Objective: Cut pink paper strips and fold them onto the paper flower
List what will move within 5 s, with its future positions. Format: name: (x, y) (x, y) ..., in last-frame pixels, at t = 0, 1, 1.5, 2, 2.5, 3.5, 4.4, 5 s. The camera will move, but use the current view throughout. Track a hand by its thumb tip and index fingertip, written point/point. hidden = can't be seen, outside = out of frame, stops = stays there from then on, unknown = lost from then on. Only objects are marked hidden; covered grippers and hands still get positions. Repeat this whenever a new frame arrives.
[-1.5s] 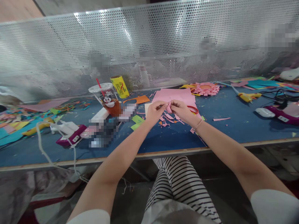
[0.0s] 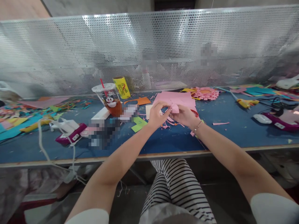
left hand: (171, 110)/(171, 108) (169, 108)/(169, 106) (169, 108)/(170, 106) (169, 110)/(170, 106) (168, 105)/(167, 105) (170, 106)/(169, 102) (171, 107)/(168, 101) (173, 110)/(170, 104)

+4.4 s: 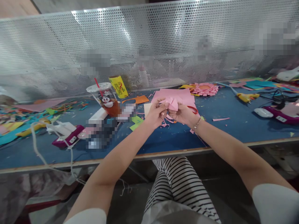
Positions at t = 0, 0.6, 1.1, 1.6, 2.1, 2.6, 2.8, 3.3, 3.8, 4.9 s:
left hand: (169, 105)/(165, 99) (171, 108)/(167, 102) (174, 111)/(166, 99) (171, 110)/(167, 102) (170, 108)/(167, 103) (168, 108)/(166, 105) (167, 107)/(166, 105) (166, 106)/(166, 105) stops
right hand: (172, 106)/(172, 104) (173, 107)/(174, 106) (172, 107)/(172, 104) (171, 108)/(171, 106) (174, 100)/(172, 102) (170, 104)/(170, 106) stops

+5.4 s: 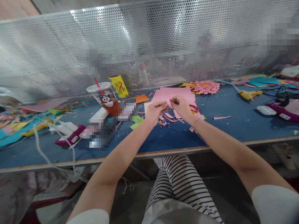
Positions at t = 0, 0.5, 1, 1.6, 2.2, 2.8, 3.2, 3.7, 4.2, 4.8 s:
right hand: (171, 103)/(170, 103) (170, 104)/(168, 101) (171, 103)/(170, 99) (171, 104)/(168, 103) (170, 103)/(170, 101) (166, 105)/(168, 106) (167, 104)/(169, 106) (167, 107)/(168, 103) (167, 103)/(168, 108) (171, 104)/(167, 104)

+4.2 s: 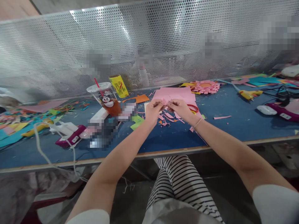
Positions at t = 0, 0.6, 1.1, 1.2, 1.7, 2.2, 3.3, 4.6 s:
scissors with red and yellow handles: (193, 109) (193, 109) (193, 109) (193, 109) (193, 109) (193, 109) (193, 109) (181, 104)
right hand: (167, 103)/(168, 109) (172, 104)/(167, 104) (169, 104)/(167, 104) (169, 104)/(168, 104) (169, 104)/(168, 104) (168, 105)/(169, 108) (170, 103)/(168, 101) (179, 105)/(184, 106)

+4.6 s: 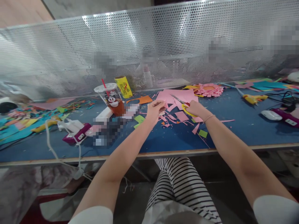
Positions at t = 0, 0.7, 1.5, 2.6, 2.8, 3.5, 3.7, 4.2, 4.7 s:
small folded pink paper piece: (166, 105) (160, 101) (161, 101) (169, 105) (169, 105) (171, 107) stops
scissors with red and yellow handles: (184, 106) (173, 109) (173, 109) (199, 111) stops
left hand: (166, 103)/(164, 103) (160, 101)/(159, 101) (161, 100)/(159, 103) (169, 108)/(167, 104) stops
right hand: (182, 107)/(187, 108) (170, 113)/(173, 113) (169, 110)/(173, 112) (173, 107)/(170, 103) (173, 106)/(170, 103) (174, 106)/(172, 106) (174, 106)/(171, 106) (176, 107)/(172, 110) (177, 109)/(171, 110)

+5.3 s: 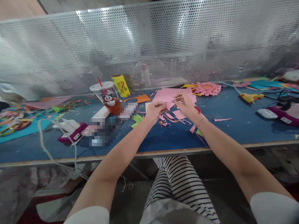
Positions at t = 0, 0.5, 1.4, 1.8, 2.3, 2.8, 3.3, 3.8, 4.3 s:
right hand: (175, 101)/(174, 99) (170, 106)/(173, 112) (171, 105)/(171, 106) (171, 102)/(171, 103) (171, 102)/(171, 101) (171, 103)/(173, 104) (171, 101)/(173, 103) (171, 104)/(173, 104) (172, 100)/(173, 102)

